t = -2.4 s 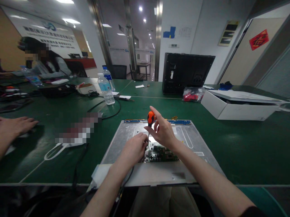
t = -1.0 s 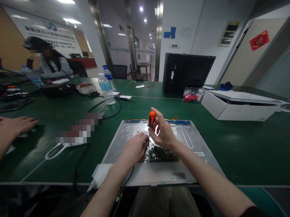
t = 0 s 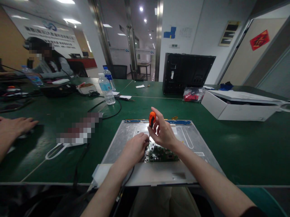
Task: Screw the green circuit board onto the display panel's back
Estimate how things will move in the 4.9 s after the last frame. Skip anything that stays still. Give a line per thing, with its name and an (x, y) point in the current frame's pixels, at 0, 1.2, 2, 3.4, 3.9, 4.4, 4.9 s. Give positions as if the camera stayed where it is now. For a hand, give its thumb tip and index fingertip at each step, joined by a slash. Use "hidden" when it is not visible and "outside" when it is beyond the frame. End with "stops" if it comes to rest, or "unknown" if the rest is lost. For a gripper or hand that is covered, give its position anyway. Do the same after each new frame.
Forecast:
orange and black screwdriver: (152, 121) (152, 121) (152, 121) (158, 117) (157, 117) (159, 117) (168, 119)
left hand: (145, 143)/(149, 144) (146, 142)/(148, 143) (146, 142)/(148, 143) (132, 136)/(135, 132) (136, 133)/(139, 136) (138, 146)/(140, 151) (144, 154)/(148, 158)
right hand: (150, 129)/(151, 108) (150, 128)/(151, 109) (147, 129)/(151, 109) (153, 121)/(160, 103) (152, 123)/(159, 103) (154, 123)/(160, 103) (161, 124)/(171, 106)

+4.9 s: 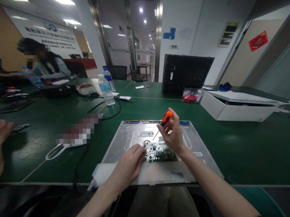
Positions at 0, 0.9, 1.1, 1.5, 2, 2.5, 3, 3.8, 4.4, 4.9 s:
orange and black screwdriver: (165, 121) (169, 114) (165, 117) (164, 120) (164, 120) (163, 121) (162, 121) (160, 124) (155, 129) (154, 129)
silver display panel: (158, 150) (157, 144) stops
green circuit board: (160, 152) (161, 145) (160, 145) stops
left hand: (142, 154)/(146, 158) (145, 145)/(149, 147) (146, 148)/(149, 151) (144, 151)/(148, 153) stops
right hand: (158, 126)/(168, 108) (161, 118)/(173, 103) (157, 122)/(169, 105) (157, 125)/(167, 107) (157, 125)/(166, 108) (156, 126)/(165, 110) (155, 127)/(164, 110) (153, 130)/(162, 111) (150, 135)/(155, 116) (150, 136)/(154, 117)

